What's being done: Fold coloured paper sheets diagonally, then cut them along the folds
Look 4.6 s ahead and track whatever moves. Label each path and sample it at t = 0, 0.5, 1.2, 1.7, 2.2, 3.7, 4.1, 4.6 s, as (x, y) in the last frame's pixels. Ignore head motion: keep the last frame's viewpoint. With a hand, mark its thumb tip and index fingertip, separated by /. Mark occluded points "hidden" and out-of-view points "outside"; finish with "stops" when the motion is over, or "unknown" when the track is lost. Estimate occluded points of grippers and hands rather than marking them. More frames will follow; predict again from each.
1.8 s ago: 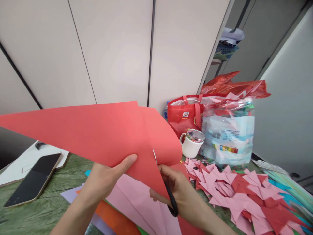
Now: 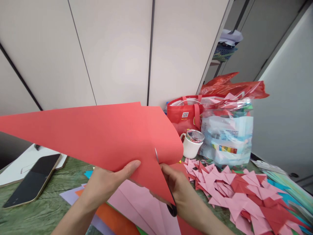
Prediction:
folded red paper sheet: (112, 137) (112, 137) (117, 140) (117, 140) (118, 141) (129, 166) (124, 169) (125, 171)
black-handled scissors: (166, 183) (166, 183) (163, 174) (163, 173) (165, 176) (165, 204) stops
left hand: (138, 158)/(133, 157) (140, 158)/(138, 162) (140, 160)/(135, 155) (140, 161)/(135, 156) (142, 160)/(139, 155) (140, 182)/(138, 174) (137, 183)/(133, 174) (138, 185)/(136, 178)
right hand: (145, 196)/(147, 181) (144, 197)/(150, 185) (146, 193)/(147, 175) (146, 193)/(146, 175) (145, 192)/(146, 178) (150, 212)/(148, 198) (147, 216)/(146, 196) (150, 215)/(150, 198)

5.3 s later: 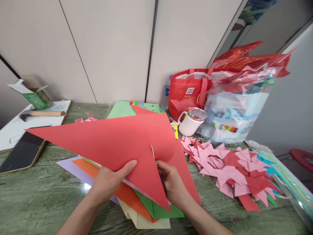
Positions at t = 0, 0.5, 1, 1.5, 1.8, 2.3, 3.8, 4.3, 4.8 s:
folded red paper sheet: (119, 144) (119, 144) (124, 147) (124, 147) (125, 146) (124, 146) (127, 148) (131, 150) (131, 150)
black-handled scissors: (159, 172) (158, 169) (161, 171) (161, 171) (161, 171) (161, 171) (160, 161) (163, 159) (163, 160)
left hand: (133, 157)/(127, 147) (133, 157)/(127, 147) (136, 161)/(130, 149) (137, 160)/(131, 149) (136, 161)/(131, 150) (129, 153)/(127, 144) (131, 155)/(128, 143) (134, 158)/(132, 153) (134, 159)/(132, 152)
right hand: (143, 185)/(145, 172) (142, 186)/(146, 172) (145, 180)/(148, 167) (144, 180)/(147, 169) (144, 180)/(148, 170) (145, 179)/(147, 169) (145, 176)/(148, 168) (148, 172)/(151, 161) (148, 174)/(151, 164)

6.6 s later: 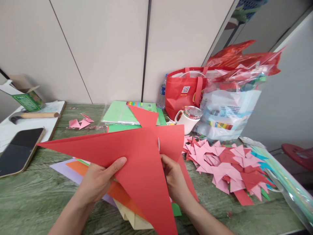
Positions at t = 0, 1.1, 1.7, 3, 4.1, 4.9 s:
folded red paper sheet: (131, 158) (136, 160) (137, 160) (138, 161) (136, 113) (136, 113)
black-handled scissors: (160, 154) (164, 150) (164, 150) (167, 161) (173, 150) (181, 151)
red paper strip: hidden hidden hidden (176, 145) (163, 156) (183, 178)
left hand: (124, 157)/(125, 151) (129, 159)/(132, 155) (130, 159)/(132, 154) (131, 160)/(130, 154) (133, 134)/(129, 135) (120, 155)/(125, 163)
right hand: (146, 172)/(148, 164) (151, 168)/(153, 161) (151, 168)/(153, 162) (157, 166)/(156, 162) (169, 147)/(173, 139) (176, 153)/(177, 145)

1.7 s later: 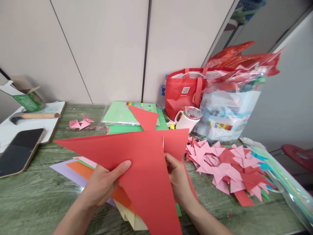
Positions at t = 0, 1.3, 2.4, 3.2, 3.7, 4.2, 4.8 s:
folded red paper sheet: (137, 161) (139, 162) (137, 114) stops
black-handled scissors: (164, 150) (167, 162) (173, 150) (181, 151) (159, 160) (174, 147) (179, 146)
red paper strip: hidden (177, 146) (163, 157) (184, 178) (182, 210) stops
folded pink paper sheet: hidden hidden (136, 164) (136, 170) (121, 139) (135, 151) (145, 153)
left hand: (130, 160)/(132, 155) (131, 161)/(131, 154) (134, 135)/(130, 136) (121, 156)/(125, 164) (92, 131)/(110, 130) unknown
right hand: (151, 169)/(153, 162) (157, 167)/(156, 162) (169, 148)/(174, 139) (177, 153)/(177, 145) (152, 159)/(154, 152) (163, 147)/(170, 143) (169, 144)/(174, 142)

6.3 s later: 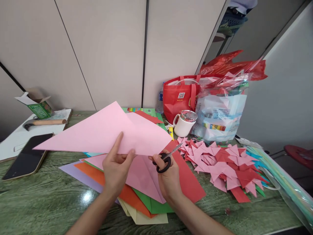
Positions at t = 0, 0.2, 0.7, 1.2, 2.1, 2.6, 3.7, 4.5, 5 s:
black-handled scissors: (166, 161) (168, 157) (147, 173) (145, 170) (147, 168) stops
folded pink paper sheet: (115, 133) (117, 123) (109, 108) (132, 124) (143, 128) stops
left hand: (135, 150)/(120, 133) (132, 143)/(122, 125) (126, 127)/(121, 116) (132, 133)/(129, 123) (139, 139)/(131, 121) (141, 141)/(132, 121) stops
right hand: (156, 154)/(162, 151) (157, 153)/(163, 149) (134, 181)/(138, 166) (136, 177)/(135, 164) (140, 171)/(138, 162) (140, 172)/(138, 162) (138, 174)/(138, 162) (137, 177)/(139, 165) (137, 177)/(138, 165)

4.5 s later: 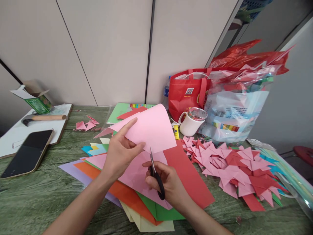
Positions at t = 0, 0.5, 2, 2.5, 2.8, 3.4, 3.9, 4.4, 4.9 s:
folded pink paper sheet: (149, 127) (150, 127) (153, 130) (153, 130) (152, 130) (155, 134) (156, 134) (156, 136) (151, 129)
left hand: (147, 143)/(135, 119) (148, 144)/(135, 118) (150, 147)/(139, 121) (150, 148)/(138, 121) (151, 147)/(138, 121) (153, 148)/(143, 125) (152, 148)/(142, 125) (147, 138)/(144, 128) (145, 140)/(140, 122)
right hand: (142, 184)/(143, 169) (142, 183)/(143, 169) (143, 182)/(145, 166) (143, 179)/(145, 170) (144, 176)/(146, 171) stops

